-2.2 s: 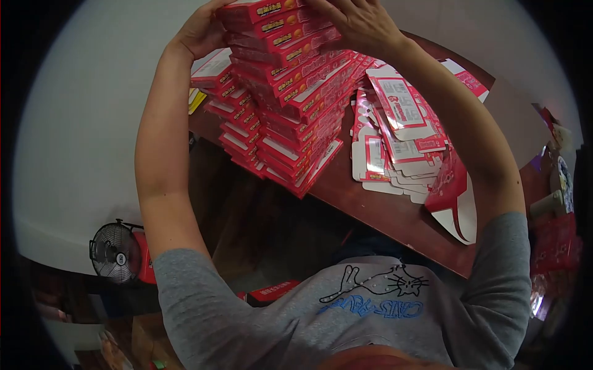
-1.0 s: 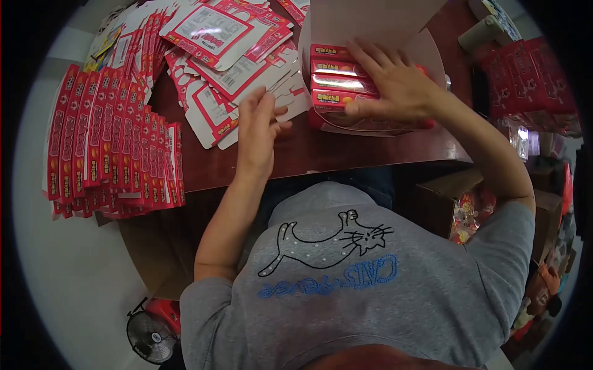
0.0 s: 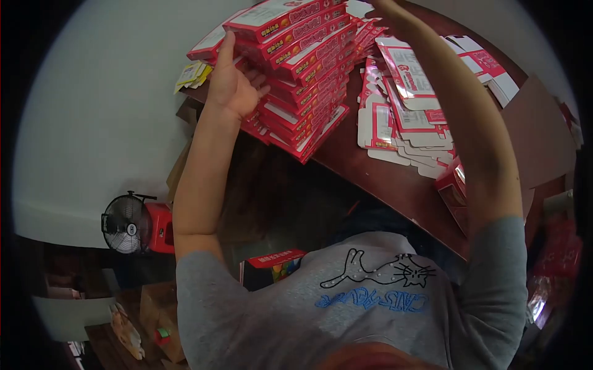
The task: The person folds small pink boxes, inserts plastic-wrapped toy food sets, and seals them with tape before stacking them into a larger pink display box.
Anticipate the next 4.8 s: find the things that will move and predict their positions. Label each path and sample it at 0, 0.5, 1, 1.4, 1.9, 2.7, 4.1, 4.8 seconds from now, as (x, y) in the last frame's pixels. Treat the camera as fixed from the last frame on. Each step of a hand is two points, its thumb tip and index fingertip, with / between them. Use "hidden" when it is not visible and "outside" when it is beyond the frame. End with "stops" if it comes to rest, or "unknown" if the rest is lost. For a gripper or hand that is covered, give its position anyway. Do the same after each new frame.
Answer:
pink display box with bear lid: (456, 190) (456, 190) (456, 190) (456, 190) (456, 190) (517, 182) (517, 131) (481, 209)
bunch of small pink boxes: (292, 32) (299, 77) (378, 199) (378, 155) (399, 151) (572, 219) (511, 142) (511, 154)
left hand: (230, 33)/(253, 46) (218, 87)/(257, 70) (347, 176)/(375, 190) (343, 211)/(343, 164) (380, 199)/(397, 174) (521, 83)/(519, 94) (518, 82)/(508, 84) (506, 90)/(503, 99)
right hand: outside (396, 86)/(395, 28) (411, 210)/(374, 171) (406, 194)/(413, 128) (398, 210)/(436, 147) (543, 232)/(565, 218) (520, 155)/(523, 139) (525, 187)/(542, 144)

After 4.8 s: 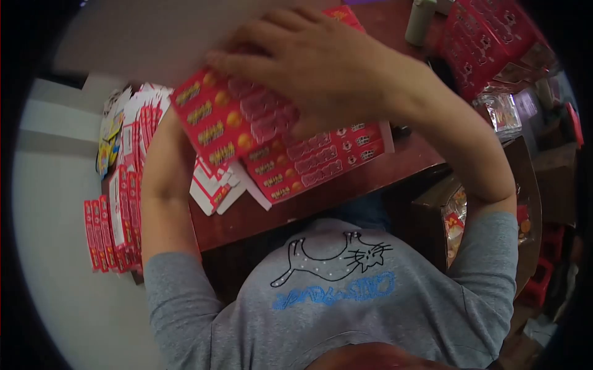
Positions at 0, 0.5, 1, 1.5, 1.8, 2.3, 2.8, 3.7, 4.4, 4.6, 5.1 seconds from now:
pink display box with bear lid: (315, 157) (311, 133) (311, 128) (313, 128) (307, 134) (307, 137) (311, 133) (309, 130) (310, 130) (315, 129) (317, 124)
bunch of small pink boxes: (250, 106) (288, 106) (293, 101) hidden hidden hidden hidden hidden hidden hidden hidden
left hand: (230, 38)/(244, 42) (208, 96)/(220, 90) (271, 127)/(259, 109) (254, 128)/(248, 104) (271, 158)/(267, 130) (297, 186)/(294, 153) (318, 180)/(323, 161) (323, 166)/(325, 153) (341, 161)/(343, 155) (352, 157)/(353, 150) (356, 146)/(354, 139)
right hand: (287, 115)/(226, 70) (285, 126)/(276, 85) (324, 91)/(323, 76) (333, 78)/(325, 68) (362, 132)/(343, 117) (370, 151)/(362, 138) (380, 151)/(364, 138) (375, 147)/(364, 133) (389, 142)/(391, 128) (411, 119)/(411, 117) (412, 135)/(414, 134)

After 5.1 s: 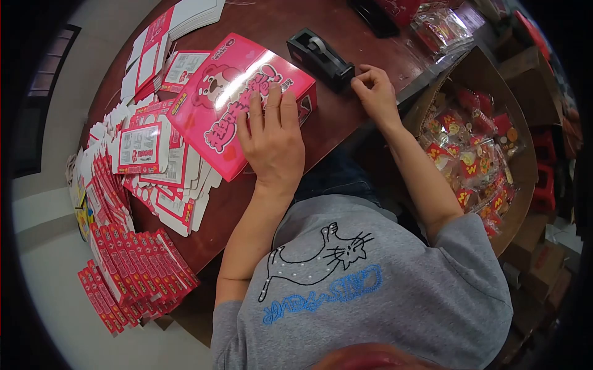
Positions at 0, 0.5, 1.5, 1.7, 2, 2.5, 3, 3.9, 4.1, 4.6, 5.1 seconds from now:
pink display box with bear lid: (241, 102) (238, 104) (243, 103) (239, 106) (231, 114) (215, 122) (250, 93) (243, 154) (256, 161) (198, 369) (248, 296)
piece of clear tape: (355, 79) (309, 93) hidden hidden hidden hidden hidden hidden hidden hidden hidden
piece of clear tape: hidden hidden (350, 78) (347, 79) (240, 173) hidden hidden hidden hidden hidden hidden
left hand: (289, 107)/(284, 100) (291, 109)/(291, 91) (245, 162)/(237, 162) (241, 167)/(231, 160) (237, 174)/(219, 168) (237, 242)/(216, 238) (237, 311)/(229, 316) (159, 112)/(174, 104) (167, 108)/(201, 96) outside (242, 312)/(252, 297)
right hand: (354, 77)/(356, 75) (312, 89)/(316, 67) (352, 82)/(352, 79) (341, 90)/(342, 83) (245, 174)/(242, 148) (270, 149)/(277, 135) (237, 53)/(256, 27) (324, 142)/(323, 129) (308, 181)/(314, 143) (203, 367)/(149, 343) (200, 275)/(179, 281)

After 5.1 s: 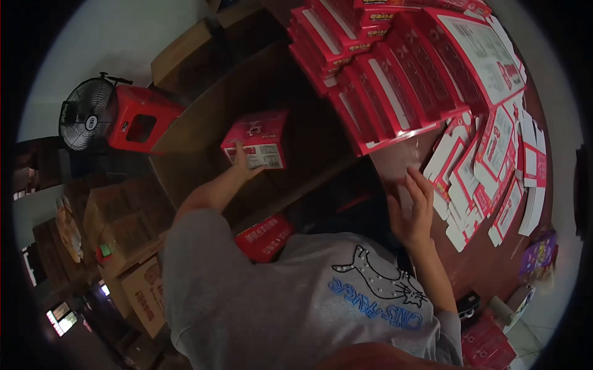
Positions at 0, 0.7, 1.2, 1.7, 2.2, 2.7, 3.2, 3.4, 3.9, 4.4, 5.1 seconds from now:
pink display box with bear lid: (533, 166) (533, 166) (533, 166) (543, 181) (542, 177) (556, 219) (541, 285) (519, 255) (469, 286) (472, 298) (473, 295)
left hand: (239, 136)/(255, 147) (294, 130)/(294, 132) (427, 257)/(424, 250) (448, 257)/(456, 236) (450, 257)/(460, 235) (497, 278)/(518, 259) unknown
right hand: (391, 197)/(406, 175) (482, 253)/(503, 248) (519, 180)/(527, 174) (520, 178)/(523, 173) (523, 165)/(529, 163) unknown

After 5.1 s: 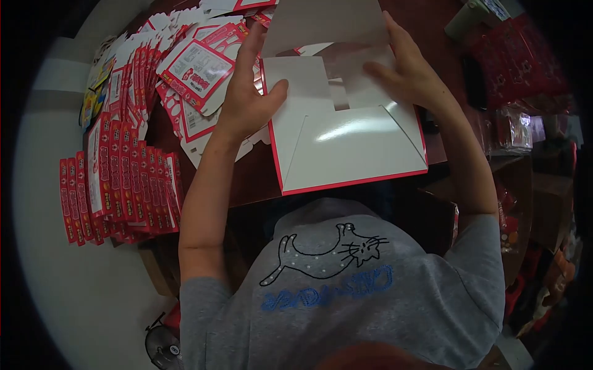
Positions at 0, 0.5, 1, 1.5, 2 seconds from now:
pink display box with bear lid: (343, 116) (349, 123) (392, 100) (270, 82) (270, 82)
left hand: (281, 81)/(263, 32) (308, 80)/(309, 53) unknown
right hand: (369, 60)/(378, 12) (354, 89)/(338, 54) (527, 102)/(511, 46) (297, 196)/(272, 187) (102, 151)/(104, 130)

